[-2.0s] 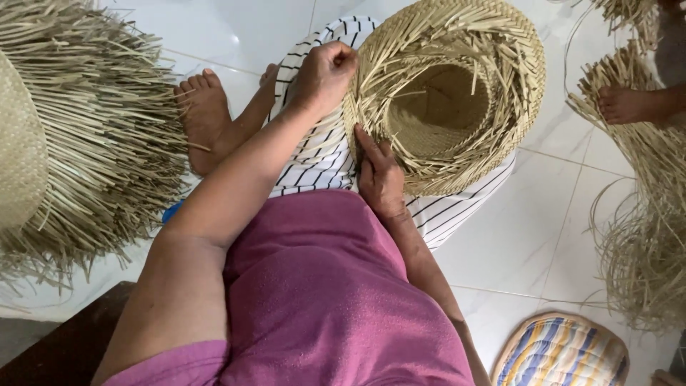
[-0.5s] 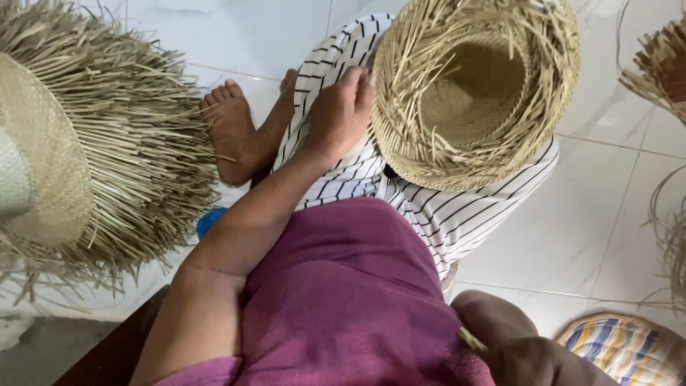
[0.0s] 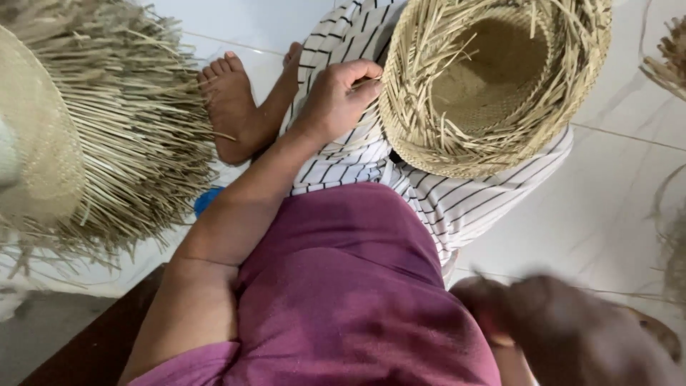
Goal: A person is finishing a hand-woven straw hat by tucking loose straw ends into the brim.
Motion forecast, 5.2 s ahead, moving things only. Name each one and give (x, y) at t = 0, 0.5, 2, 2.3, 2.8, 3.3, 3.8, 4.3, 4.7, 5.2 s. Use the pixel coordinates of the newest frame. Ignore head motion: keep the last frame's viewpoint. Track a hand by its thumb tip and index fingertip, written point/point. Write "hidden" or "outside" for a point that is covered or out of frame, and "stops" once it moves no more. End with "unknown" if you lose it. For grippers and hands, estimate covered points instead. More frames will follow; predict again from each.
small woven straw hat: (495, 70) (482, 77) (487, 80) (487, 79) (487, 77) (486, 75) (477, 76) (486, 94) (480, 93) (480, 89)
left hand: (380, 88)/(386, 78) (371, 95)/(377, 77) (375, 95)/(377, 89) (374, 96)/(377, 86) (376, 99)/(378, 88) (371, 95)/(382, 93) (370, 97)/(384, 97) (355, 119)/(381, 87) (343, 69)/(364, 66) (368, 95)/(370, 94)
right hand: (553, 212)/(568, 159) (394, 131)/(390, 106) (395, 133)/(389, 112) (392, 133)/(388, 115) (394, 133)/(388, 116) (392, 131)/(390, 121) (390, 127)/(390, 117) (380, 120)/(380, 110) (383, 118)/(381, 111) (381, 113)/(379, 106)

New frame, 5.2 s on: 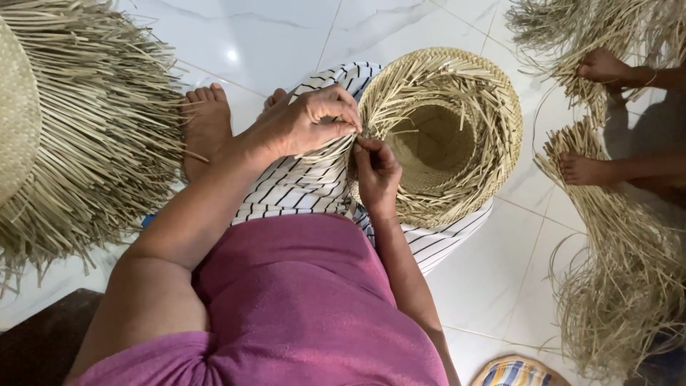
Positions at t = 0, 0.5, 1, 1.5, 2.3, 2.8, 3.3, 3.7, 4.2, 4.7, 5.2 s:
left hand: (353, 129)/(354, 129) (345, 133)/(339, 129) (337, 119)/(339, 124) (353, 119)/(351, 118) (337, 101)/(345, 89) (370, 123)/(358, 123) (362, 120)/(357, 121) (360, 116)/(353, 118) (360, 113)/(353, 112) (357, 113)/(353, 115) (362, 122)/(354, 123)
right hand: (359, 148)/(358, 142) (357, 148)/(357, 143) (357, 148)/(358, 142) (357, 146)/(358, 140) (358, 146)/(357, 135) (362, 141)/(359, 133) (362, 144)/(361, 128) (366, 172)/(360, 140) (372, 201)/(366, 173) (372, 202)/(365, 176) (376, 203)/(370, 173)

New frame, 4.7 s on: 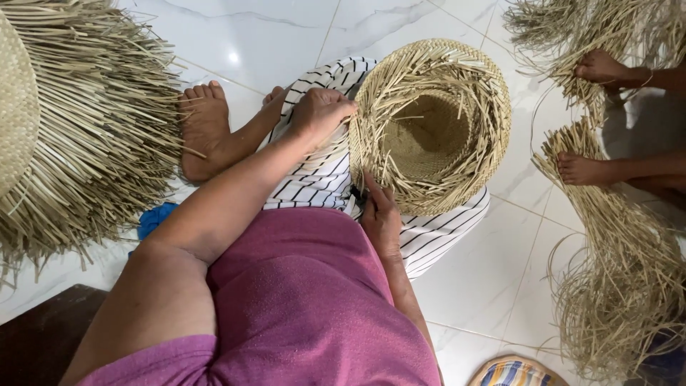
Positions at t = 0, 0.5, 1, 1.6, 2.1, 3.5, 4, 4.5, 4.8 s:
left hand: (355, 109)/(350, 112) (359, 119)/(352, 120) (356, 117)/(357, 115) (356, 119)/(358, 111) (358, 117)/(356, 113) (350, 130)/(369, 122) (335, 134)/(355, 111) (335, 112)/(348, 113) (340, 127)/(345, 128)
right hand: (369, 200)/(362, 173) (373, 200)/(367, 170) (407, 190)/(398, 183) (367, 161)/(362, 138) (365, 157)/(364, 138) (365, 154)/(364, 143) (359, 149)/(358, 141) stops

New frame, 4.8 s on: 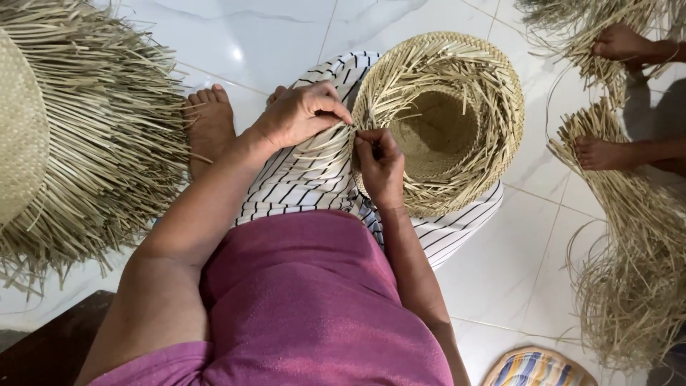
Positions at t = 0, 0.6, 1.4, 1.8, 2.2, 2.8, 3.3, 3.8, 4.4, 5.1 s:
left hand: (338, 123)/(343, 124) (342, 135)/(332, 144) (340, 119)/(337, 116) (344, 119)/(342, 115) (343, 115)/(342, 114) (353, 119)/(346, 113) (341, 101)/(324, 88) (363, 108)/(355, 110) stops
right hand: (358, 142)/(358, 142) (358, 139)/(357, 137) (357, 140)/(357, 134) (357, 140)/(359, 134) (356, 141)/(358, 134) (355, 140)/(356, 133) (360, 136)/(360, 125) (358, 131)/(358, 124) (365, 153)/(358, 124) (371, 177)/(365, 150)

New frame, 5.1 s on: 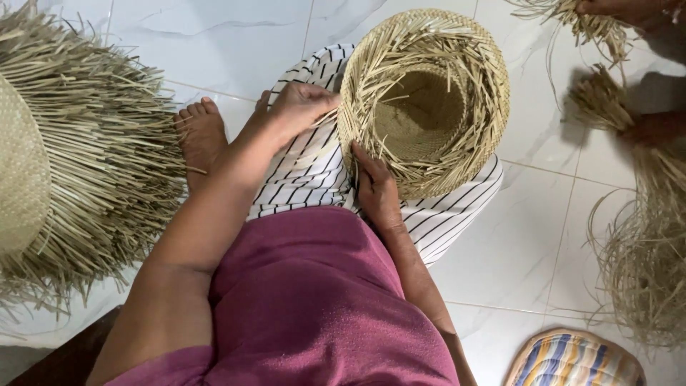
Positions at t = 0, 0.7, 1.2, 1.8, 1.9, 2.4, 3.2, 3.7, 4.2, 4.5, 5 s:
left hand: (342, 102)/(336, 108) (341, 91)/(329, 98) (341, 108)/(334, 116) (341, 81)/(336, 98) (342, 75)/(336, 95) (348, 62)/(328, 81) (336, 114)/(332, 111) (349, 99)/(341, 108) (351, 129)/(334, 123) (335, 128)/(334, 122) (328, 144)/(331, 136)
right hand: (364, 171)/(353, 145) (362, 169)/(354, 143) (360, 169)/(355, 145) (360, 169)/(355, 143) (361, 169)/(355, 144) (360, 171)/(355, 145) (360, 171)/(352, 146) (364, 171)/(356, 145) (357, 175)/(350, 151) (429, 156)/(444, 137) (409, 115)/(400, 106)

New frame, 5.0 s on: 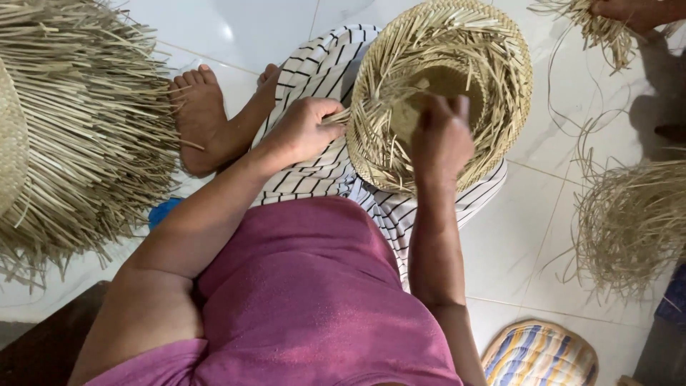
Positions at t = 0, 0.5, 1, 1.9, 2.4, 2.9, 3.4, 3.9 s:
small woven straw hat: (439, 96) (441, 109) (448, 111) (452, 115) (451, 111) (444, 119) stops
left hand: (341, 133)/(344, 124) (331, 132)/(335, 113) (339, 114)/(338, 108) (349, 121)/(353, 110) (356, 116)/(359, 107) (353, 130)/(357, 117) (347, 128)/(362, 119) (345, 132)/(358, 126)
right hand: (427, 111)/(419, 101) (360, 152)/(354, 135) (358, 152)/(355, 134) (363, 154)/(364, 139) (375, 147)/(377, 133) (366, 156)/(365, 140) (361, 158)/(362, 140) (362, 160)/(364, 150)

